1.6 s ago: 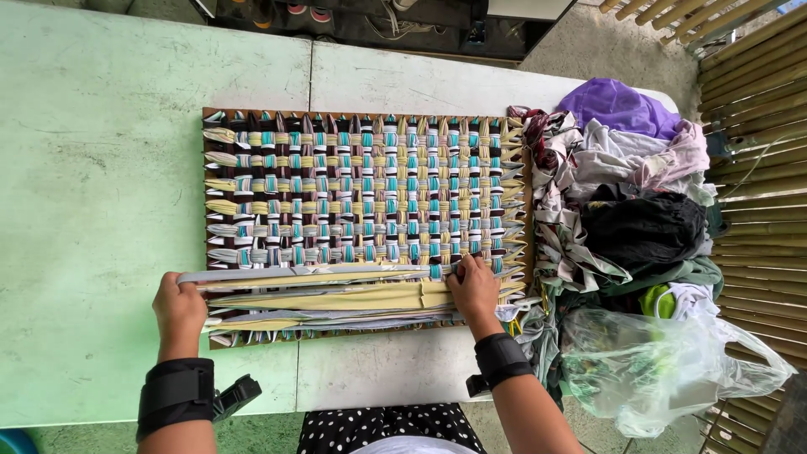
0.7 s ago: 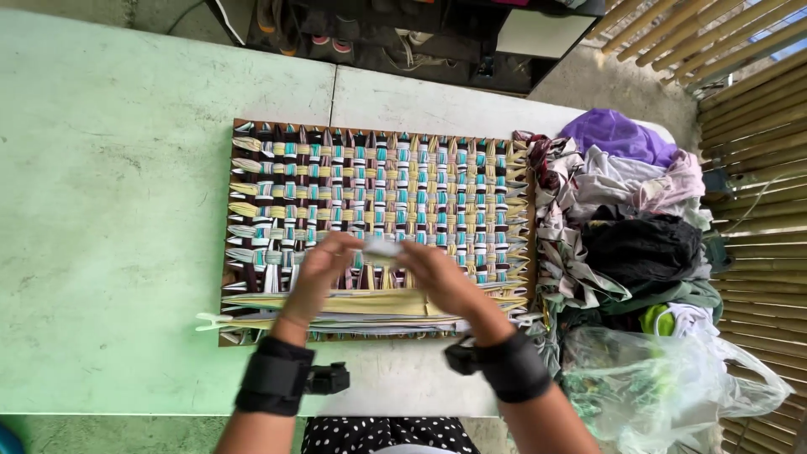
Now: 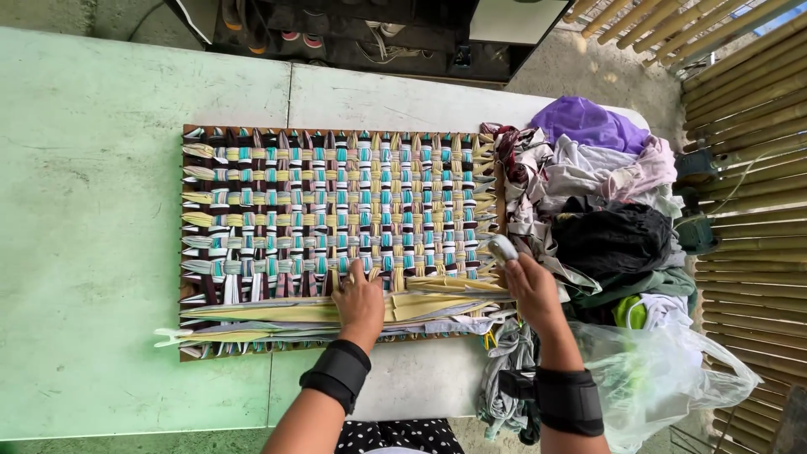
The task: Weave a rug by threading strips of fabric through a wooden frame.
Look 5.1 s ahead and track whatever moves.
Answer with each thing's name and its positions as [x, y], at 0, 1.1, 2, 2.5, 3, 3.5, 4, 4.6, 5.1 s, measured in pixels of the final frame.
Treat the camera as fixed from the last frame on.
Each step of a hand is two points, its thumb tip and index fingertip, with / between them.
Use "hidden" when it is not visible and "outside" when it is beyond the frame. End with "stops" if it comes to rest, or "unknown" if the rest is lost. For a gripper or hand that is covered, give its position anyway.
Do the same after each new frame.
grey and yellow fabric strip bundle: [464, 280] [403, 284] [389, 285] [300, 275] [320, 277] [379, 276] [373, 279] [381, 283] [381, 283]
left hand: [380, 286]/[376, 287] [393, 299]/[387, 295] [375, 281]/[372, 287] [184, 263]/[185, 268] [279, 267]/[273, 249] [376, 280]/[368, 274] [380, 275]/[385, 278] [392, 283]/[378, 284] [387, 284]/[375, 283]
right hand: [511, 263]/[504, 266] [401, 285]/[404, 289] [401, 292]/[406, 281] [418, 272]/[418, 273] [400, 287]/[413, 277] [397, 294]/[401, 287] [403, 283]/[408, 283] [399, 290]/[404, 290] [406, 286]/[406, 278]

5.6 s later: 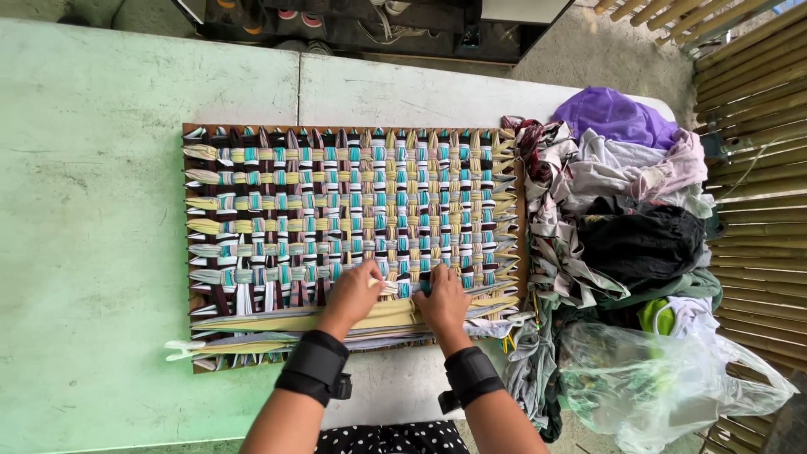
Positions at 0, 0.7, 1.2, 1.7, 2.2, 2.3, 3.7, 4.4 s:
grey and yellow fabric strip bundle: [383, 286] [298, 291] [296, 290] [335, 276] [457, 293] [461, 291] [390, 288] [382, 290]
left hand: [385, 286]/[375, 281] [201, 294]/[191, 275] [194, 296]/[190, 295] [326, 271]/[327, 270] [378, 300]/[374, 294] [373, 297]/[367, 292] [384, 306]/[380, 306] [380, 297]/[371, 298]
right hand: [419, 292]/[434, 280] [422, 296]/[436, 291] [424, 293]/[435, 288] [360, 273]/[338, 282] [501, 280]/[482, 273] [511, 276]/[493, 269] [397, 284]/[401, 289] [391, 294]/[401, 296]

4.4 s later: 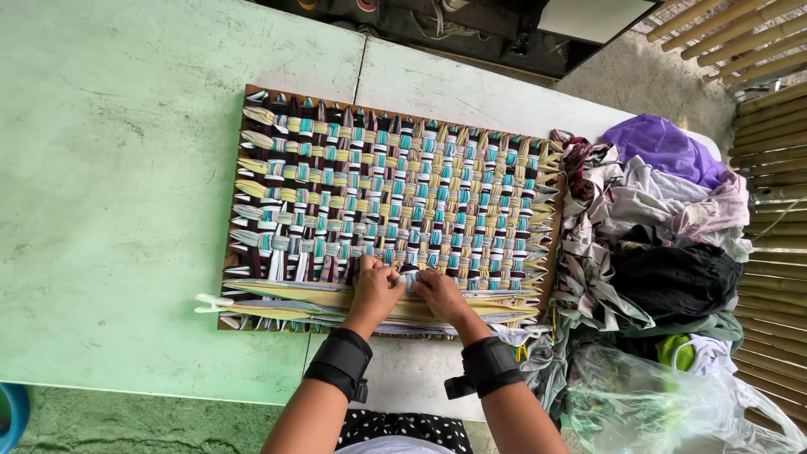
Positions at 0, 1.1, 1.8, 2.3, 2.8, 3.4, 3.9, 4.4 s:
grey and yellow fabric strip bundle: [405, 277] [328, 270] [397, 272] [401, 273] [395, 273] [397, 267] [391, 270] [331, 263]
left hand: [403, 284]/[393, 283] [266, 236]/[261, 237] [393, 274]/[383, 266] [412, 279]/[400, 274] [402, 277]/[396, 275] [411, 273]/[396, 272] [384, 266]/[375, 269] [270, 256]/[274, 231]
right hand: [413, 283]/[422, 286] [413, 282]/[428, 271] [410, 283]/[415, 277] [414, 283]/[423, 287] [412, 283]/[418, 279] [420, 275]/[422, 266] [427, 283]/[441, 272] [420, 288]/[434, 283]

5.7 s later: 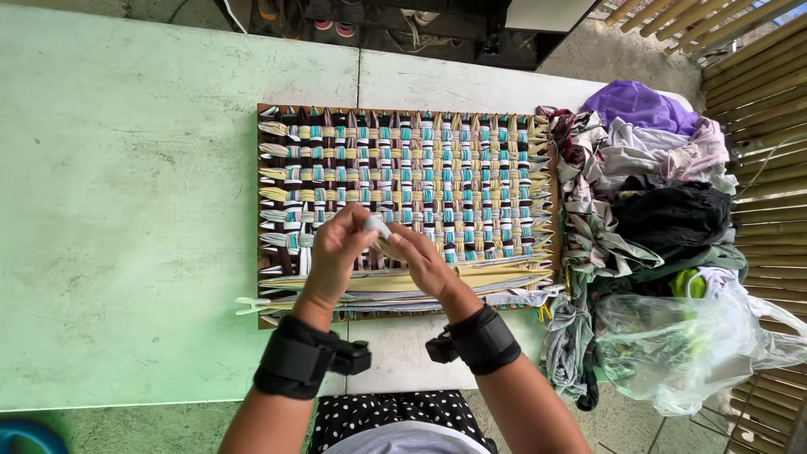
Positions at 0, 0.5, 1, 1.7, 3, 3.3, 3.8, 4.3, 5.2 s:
grey and yellow fabric strip bundle: [380, 236] [465, 246] [451, 248] [417, 259] [392, 256] [354, 256] [351, 264] [389, 247] [394, 255]
left hand: [375, 231]/[375, 232] [397, 267]/[400, 258] [407, 259]/[401, 257] [403, 263]/[394, 261] [388, 254]/[382, 261] [307, 245]/[309, 249] [309, 252]/[302, 244] [392, 236]/[386, 237] [402, 259]/[389, 253]
right hand: [396, 233]/[377, 233] [495, 230]/[485, 227] [465, 235]/[460, 235] [418, 263]/[415, 260] [417, 259]/[420, 248] [421, 263]/[421, 261] [416, 268]/[421, 263] [413, 270]/[413, 262] [425, 257]/[425, 253]

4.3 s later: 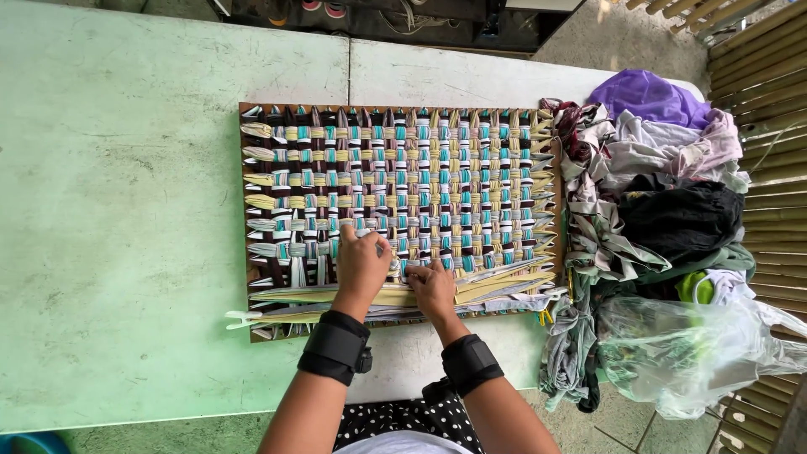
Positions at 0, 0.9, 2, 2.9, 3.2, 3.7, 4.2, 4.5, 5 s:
grey and yellow fabric strip bundle: [383, 256] [388, 263] [321, 279] [420, 246] [440, 250] [396, 266] [390, 270] [378, 268] [375, 266]
left hand: [386, 245]/[380, 245] [397, 267]/[383, 261] [244, 277]/[226, 265] [378, 274]/[378, 271] [376, 273]/[369, 272] [382, 270]/[374, 271] [384, 277]/[374, 275] [381, 289]/[380, 281] [379, 276]/[372, 273]
right hand: [409, 277]/[408, 268] [421, 264]/[422, 260] [424, 274]/[432, 267] [428, 239]/[414, 233] [454, 238]/[443, 241] [400, 267]/[397, 257] [393, 275]/[396, 278] [389, 265]/[393, 271] [388, 269]/[391, 274]

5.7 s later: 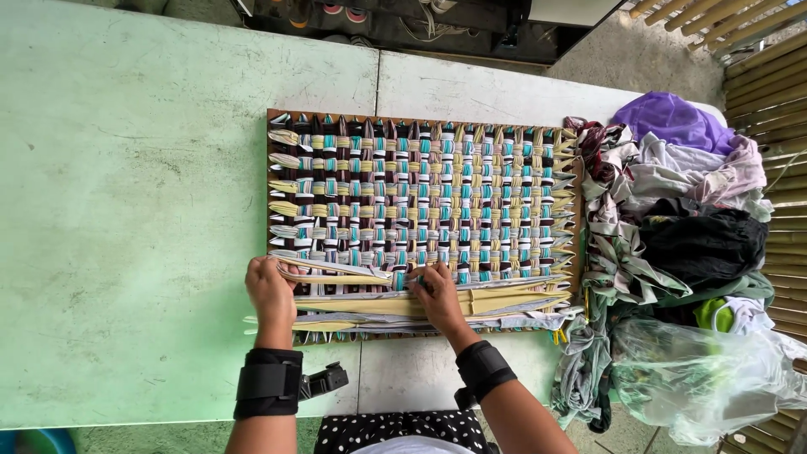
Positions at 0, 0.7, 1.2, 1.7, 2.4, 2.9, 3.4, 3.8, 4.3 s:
grey and yellow fabric strip bundle: [335, 271] [379, 264] [387, 265] [387, 265] [333, 281] [317, 279] [302, 281] [320, 284] [312, 287]
left hand: [273, 259]/[276, 261] [371, 253]/[367, 253] [398, 280]/[382, 270] [392, 277]/[375, 271] [279, 284]/[271, 283] [286, 282]/[274, 287] [269, 279]/[267, 283] [280, 281]/[277, 284] [286, 285]/[277, 288]
right hand: [411, 285]/[412, 279] [405, 289]/[406, 279] [398, 290]/[410, 288] [418, 285]/[429, 285] [414, 283]/[421, 274] [346, 276]/[348, 265] [318, 285]/[321, 278] [338, 294]/[340, 289] [322, 297]/[317, 266]

